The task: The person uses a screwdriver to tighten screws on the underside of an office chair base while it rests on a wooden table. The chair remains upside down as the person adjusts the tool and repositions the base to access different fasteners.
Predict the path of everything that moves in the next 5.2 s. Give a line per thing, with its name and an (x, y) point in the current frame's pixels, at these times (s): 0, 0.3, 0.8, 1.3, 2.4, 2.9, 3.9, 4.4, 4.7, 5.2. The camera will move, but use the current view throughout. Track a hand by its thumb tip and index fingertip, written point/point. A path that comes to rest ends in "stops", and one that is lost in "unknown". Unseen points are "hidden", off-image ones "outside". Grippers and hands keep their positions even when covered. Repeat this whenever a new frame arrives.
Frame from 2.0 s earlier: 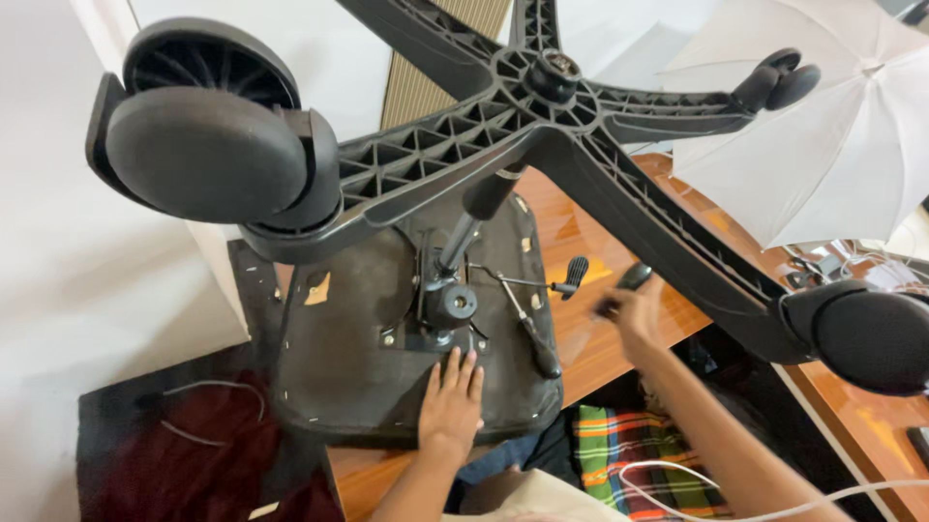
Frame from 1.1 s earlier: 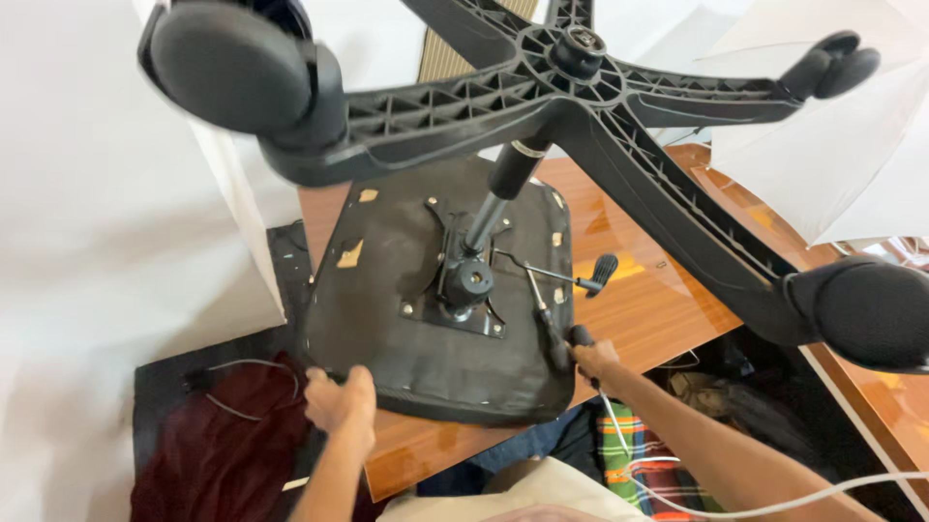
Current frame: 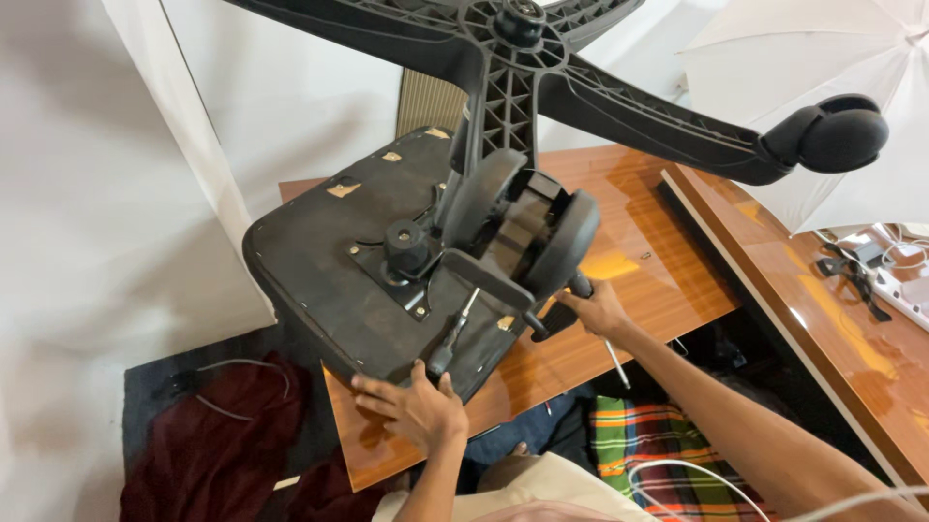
black office chair with wheeled base: (457, 200) (453, 203) (470, 181) (471, 189) (473, 194) (474, 186) stops
black-handled screwdriver: (595, 316) (590, 331) (555, 365) (562, 367) (513, 318) (513, 316) (503, 311) stops
left hand: (446, 379)/(417, 365) (449, 377)/(418, 373) (383, 321)/(365, 305) (385, 308)/(354, 283) (461, 389)/(454, 347) (465, 382)/(466, 336) (463, 389)/(477, 343) (448, 399)/(482, 349) stops
right hand: (558, 294)/(567, 302) (552, 315)/(556, 313) (518, 346)/(537, 353) (523, 350)/(549, 359) (522, 315)/(536, 291) (520, 314)/(534, 292) (513, 293)/(526, 291) (519, 290)/(539, 298) (522, 312)/(516, 281) (511, 314)/(505, 289)

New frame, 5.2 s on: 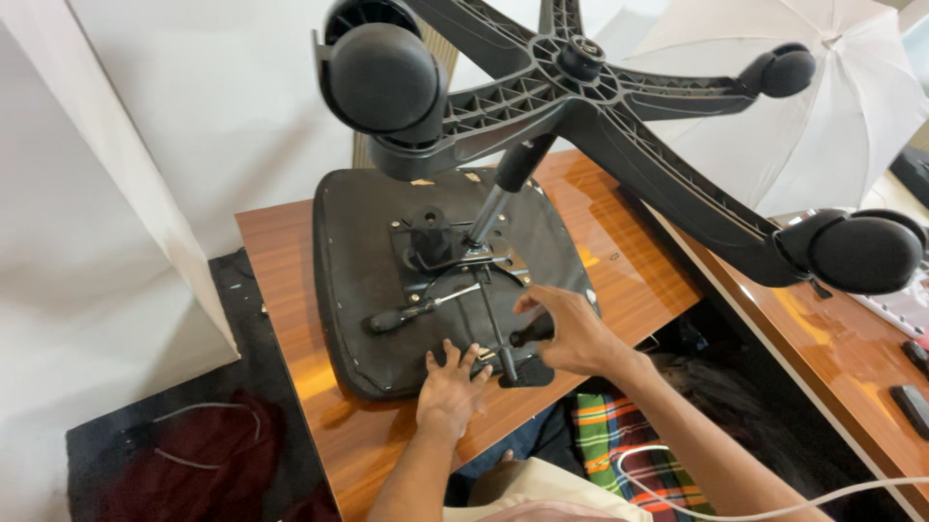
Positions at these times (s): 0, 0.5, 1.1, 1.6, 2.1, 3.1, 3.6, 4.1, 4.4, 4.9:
right hand: (533, 333)/(522, 308) (525, 331)/(526, 305) (528, 314)/(539, 298) (524, 320)/(540, 309) (531, 330)/(523, 304) (521, 325)/(531, 307) (523, 298)/(530, 285) (524, 320)/(520, 291) (521, 309)/(519, 295) (528, 322)/(523, 301)

